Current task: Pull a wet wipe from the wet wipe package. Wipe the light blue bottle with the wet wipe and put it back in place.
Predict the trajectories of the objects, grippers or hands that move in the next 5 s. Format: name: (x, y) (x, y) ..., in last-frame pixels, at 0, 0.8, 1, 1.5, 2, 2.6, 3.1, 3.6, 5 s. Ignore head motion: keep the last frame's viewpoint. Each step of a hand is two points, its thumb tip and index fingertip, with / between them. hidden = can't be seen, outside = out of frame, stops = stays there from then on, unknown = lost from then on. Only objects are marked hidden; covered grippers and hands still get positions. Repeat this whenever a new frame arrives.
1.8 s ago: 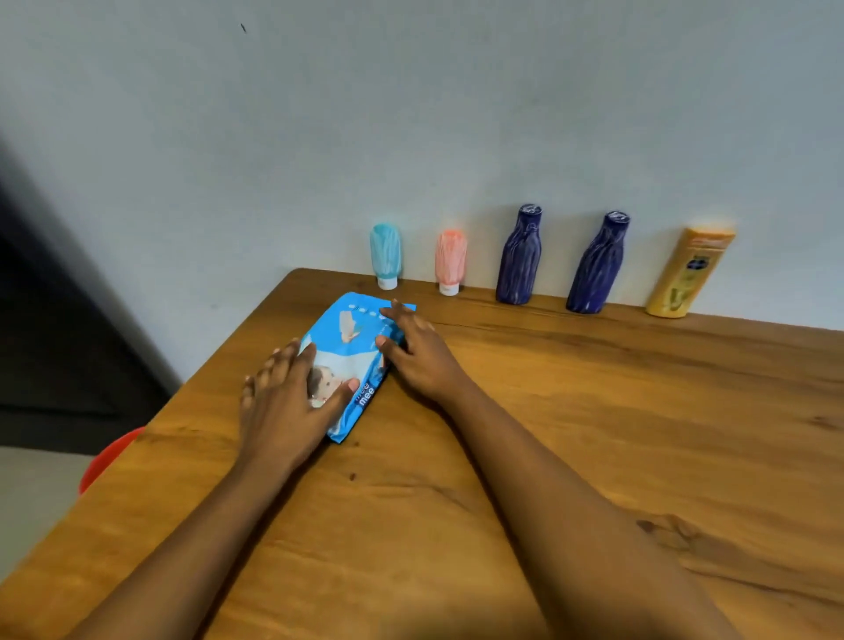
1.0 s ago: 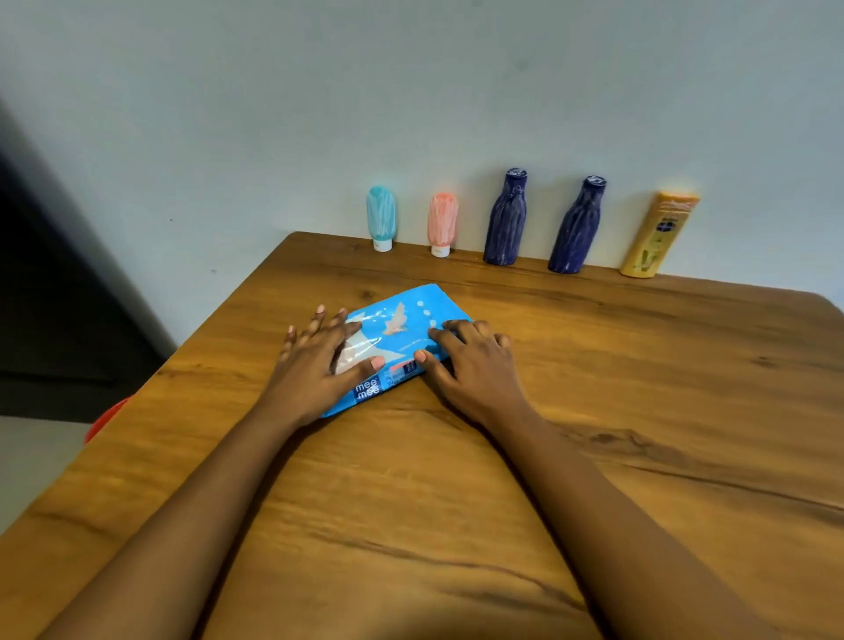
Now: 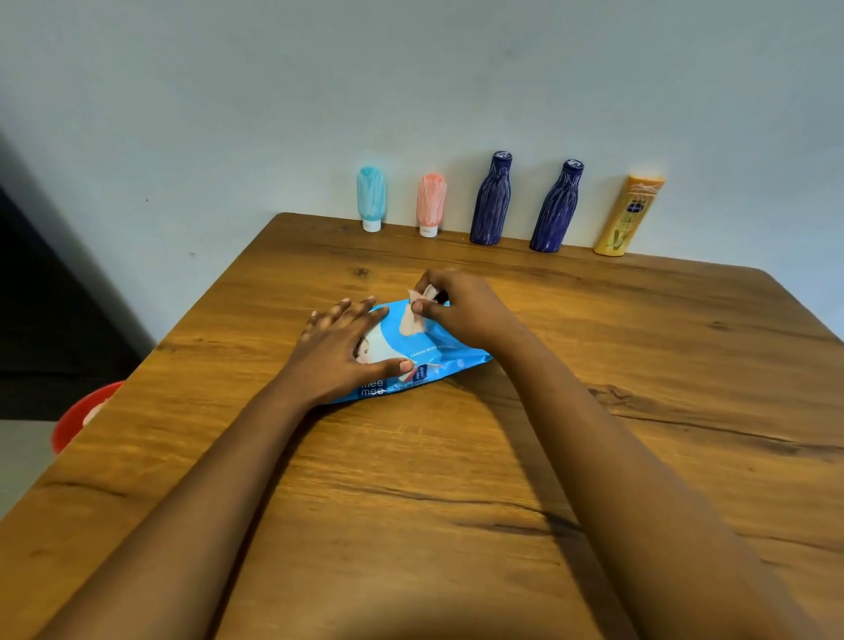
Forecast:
blue wet wipe package: (393, 350) (307, 316) (295, 318) stops
white wet wipe: (415, 314) (445, 303) (440, 319) (443, 285) (443, 301) (459, 293) (535, 362) (539, 362) (460, 409)
light blue bottle with white cap: (372, 198) (372, 198) (372, 198) (372, 198) (373, 197) (382, 197) (463, 437) (481, 439) (518, 411)
left hand: (411, 367)/(388, 302) (335, 321)/(262, 295) (328, 318)/(246, 290) (371, 158)/(373, 142) (371, 156)/(366, 153) (371, 161)/(363, 162) (474, 396)/(471, 399) (511, 493)/(458, 429) (483, 467)/(477, 428)
right hand: (413, 302)/(411, 292) (450, 297)/(448, 297) (454, 323)/(449, 312) (445, 259)/(451, 252) (436, 264)/(443, 264) (460, 258)/(466, 262) (551, 346)/(558, 351) (564, 365)/(565, 366) (491, 457)/(483, 422)

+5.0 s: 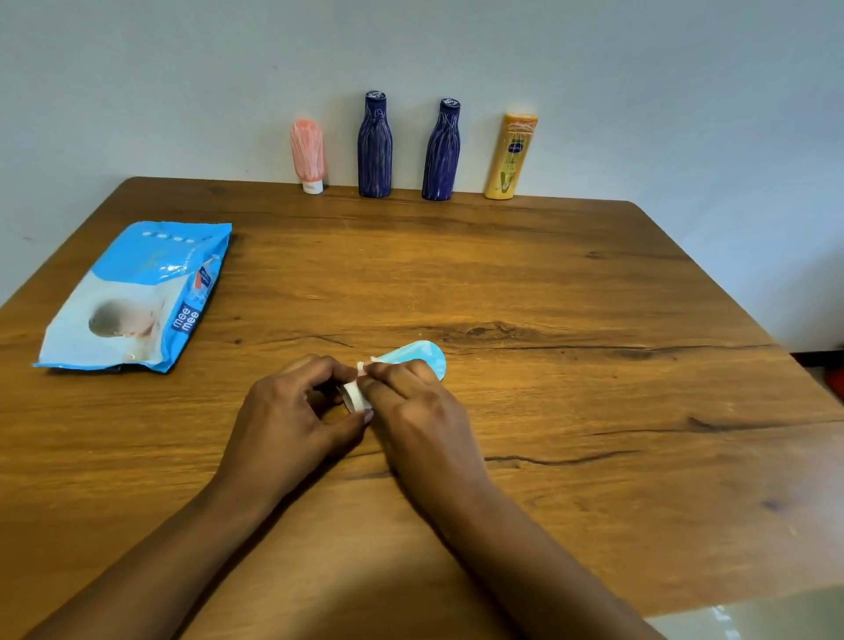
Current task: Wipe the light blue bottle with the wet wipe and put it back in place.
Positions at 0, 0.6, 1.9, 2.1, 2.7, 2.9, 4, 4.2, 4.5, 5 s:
white wet wipe: (363, 368) (423, 340) (447, 354) (412, 381) (432, 366) (433, 344) (459, 345) (395, 356) (435, 337) (403, 354)
light blue bottle with white cap: (409, 359) (391, 379) (391, 374) (402, 363) (385, 372) (394, 373) (409, 377) (392, 388) (403, 379) (387, 366)
left hand: (370, 418)/(361, 381) (371, 420)/(363, 379) (369, 402)/(359, 361) (366, 397)/(359, 361) (367, 400)/(360, 362) (373, 402)/(362, 361) (377, 423)/(372, 378) (379, 423)/(374, 384) (380, 423)/(373, 383) (363, 363)/(361, 365)
right hand: (377, 407)/(367, 375) (437, 379)/(427, 347) (445, 398)/(431, 351) (391, 439)/(376, 384) (410, 422)/(394, 368) (446, 370)/(424, 328) (472, 359)/(465, 331) (410, 395)/(399, 351) (434, 384)/(425, 341) (412, 380)/(404, 348)

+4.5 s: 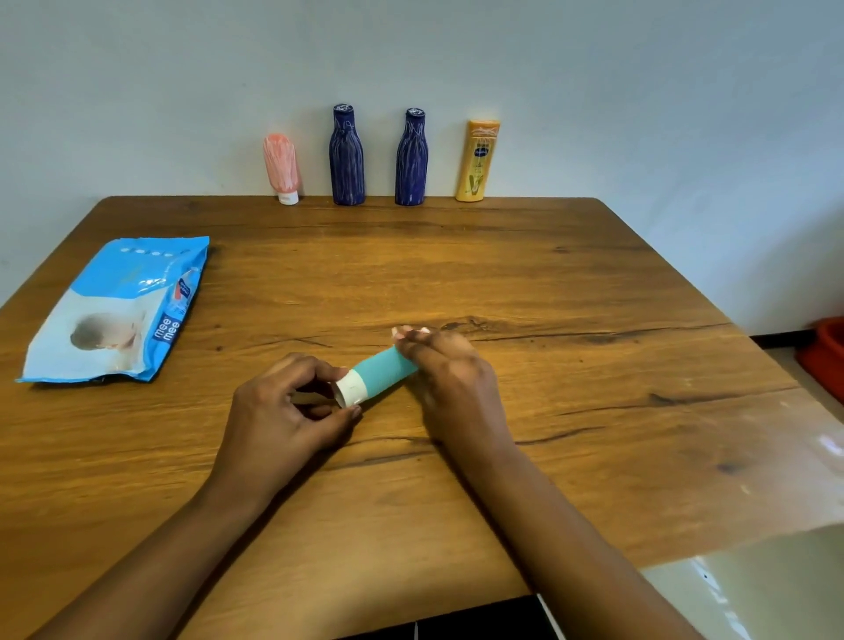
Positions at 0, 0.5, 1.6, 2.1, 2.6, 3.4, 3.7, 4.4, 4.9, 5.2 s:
white wet wipe: (406, 331) (375, 348) (411, 321) (359, 324) (374, 304) (412, 323) (339, 336) (406, 332) (392, 335) (379, 336)
light blue bottle with white cap: (378, 373) (363, 362) (366, 352) (352, 354) (353, 343) (361, 350) (348, 360) (364, 351) (357, 353) (353, 355)
left hand: (357, 415)/(348, 377) (338, 358)/(336, 361) (347, 384)/(332, 350) (344, 370)/(334, 351) (324, 345)/(323, 342) (338, 377)/(328, 344) (337, 377)/(330, 346) (336, 364)/(329, 346) (331, 352)/(329, 347) (329, 352)/(330, 352)
right hand: (408, 376)/(397, 336) (385, 372)/(376, 342) (419, 336)/(409, 311) (376, 358)/(361, 319) (392, 321)/(377, 295) (429, 330)/(414, 310) (361, 365)/(343, 333) (422, 342)/(406, 318) (410, 343)/(396, 321) (398, 359)/(383, 335)

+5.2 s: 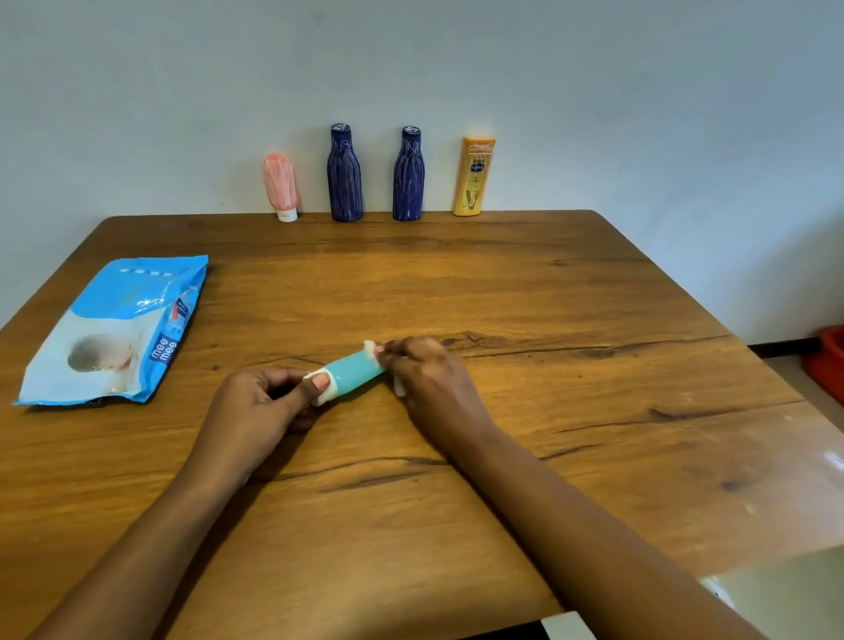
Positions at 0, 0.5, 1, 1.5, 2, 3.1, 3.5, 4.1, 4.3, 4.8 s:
white wet wipe: (376, 354) (370, 346) (380, 351) (410, 351) (396, 315) (418, 339) (392, 340) (407, 365) (385, 352) (399, 359)
light blue bottle with white cap: (350, 373) (357, 378) (370, 385) (370, 375) (361, 359) (362, 344) (348, 358) (379, 402) (382, 403) (382, 410)
left hand: (326, 371)/(326, 371) (335, 392)/(324, 372) (341, 418)/(334, 381) (345, 411)/(335, 379) (341, 397)/(331, 373) (332, 380)/(320, 336) (334, 331)/(324, 278) (385, 379)/(372, 331) (391, 380)/(380, 329) (394, 384)/(389, 351)
right hand: (395, 376)/(379, 352) (392, 357)/(372, 332) (406, 345)/(382, 333) (418, 359)/(418, 338) (409, 315)/(401, 295) (426, 334)/(415, 308) (403, 341)/(391, 315) (403, 364)/(406, 334) (391, 363)/(381, 337) (396, 366)/(378, 339)

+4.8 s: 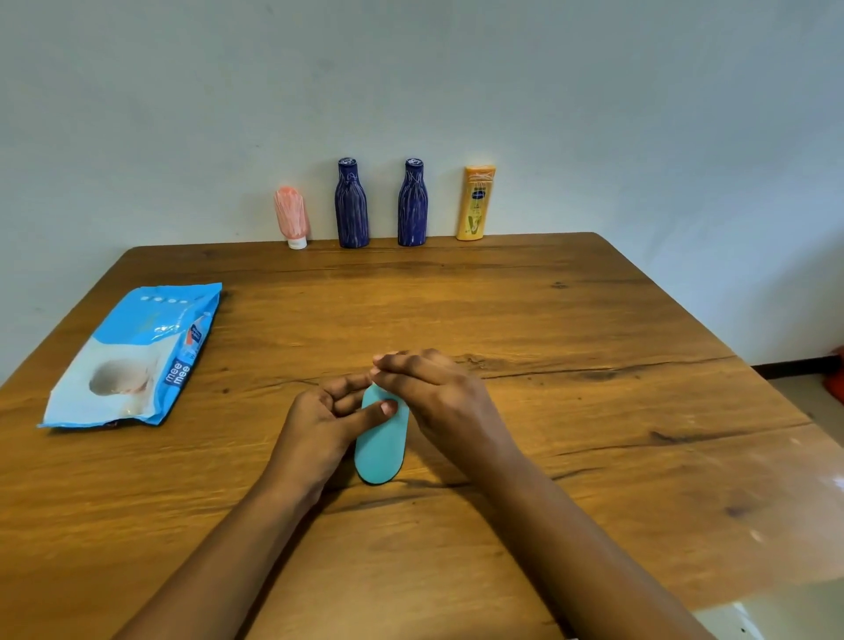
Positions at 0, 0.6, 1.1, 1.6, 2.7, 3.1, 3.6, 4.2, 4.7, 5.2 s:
white wet wipe: (398, 383) (414, 392) (436, 370) (393, 344) (410, 349) (367, 356) (394, 372) (402, 357) (429, 368) (417, 365)
light blue bottle with white cap: (381, 433) (377, 400) (379, 404) (375, 410) (368, 397) (357, 397) (345, 383) (356, 385) (354, 380) (349, 390)
left hand: (393, 408)/(389, 375) (401, 413)/(389, 367) (405, 415)/(388, 378) (374, 390)/(387, 373) (365, 394)/(371, 360) (378, 384)/(366, 362) (373, 393)/(359, 350) (375, 397)/(364, 367) (352, 411)/(357, 373) (338, 387)/(298, 390)
right hand: (395, 390)/(378, 364) (434, 407)/(424, 385) (459, 374)/(443, 346) (420, 347)/(402, 321) (413, 358)/(396, 343) (392, 375)/(369, 356) (421, 405)/(394, 369) (410, 363)/(387, 354) (426, 374)/(419, 359) (419, 367)/(412, 350)

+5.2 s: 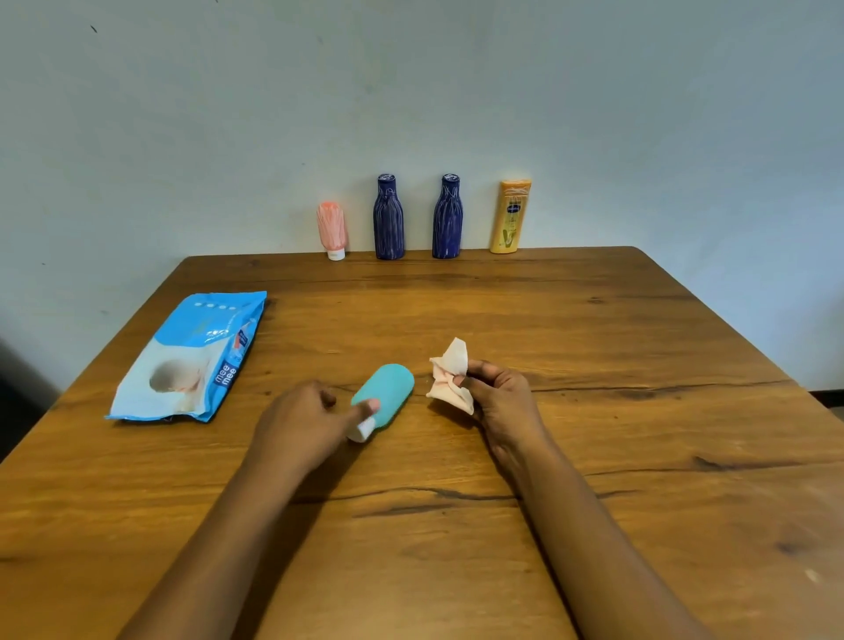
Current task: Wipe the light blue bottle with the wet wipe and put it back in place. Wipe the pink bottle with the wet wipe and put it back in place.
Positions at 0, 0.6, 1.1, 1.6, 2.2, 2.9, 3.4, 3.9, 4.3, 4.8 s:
white wet wipe: (450, 376) (460, 368) (389, 317) (381, 310) (381, 311) (381, 310) (460, 304) (442, 349) (445, 341) (451, 342)
light blue bottle with white cap: (382, 399) (373, 381) (283, 210) (276, 228) stops
pink bottle with white cap: (331, 230) (331, 230) (331, 230) (331, 230) (331, 230) (334, 227) (356, 363) (378, 414) (383, 396) (418, 392)
left hand: (372, 395)/(334, 396) (374, 409)/(353, 414) (296, 230)/(276, 237) (288, 244)/(264, 242) (292, 197)/(305, 172) (320, 215)/(349, 199) (330, 362)/(355, 329) (358, 378)/(346, 324) (402, 426)/(359, 406) (399, 420)/(384, 383)
right hand: (451, 379)/(444, 362) (462, 371)/(458, 354) (391, 321)/(387, 304) (384, 319)/(375, 302) (385, 315)/(375, 298) (384, 315)/(378, 299) (461, 310)/(467, 290) (446, 345)/(440, 334) (437, 354)/(443, 328) (458, 349)/(454, 330)

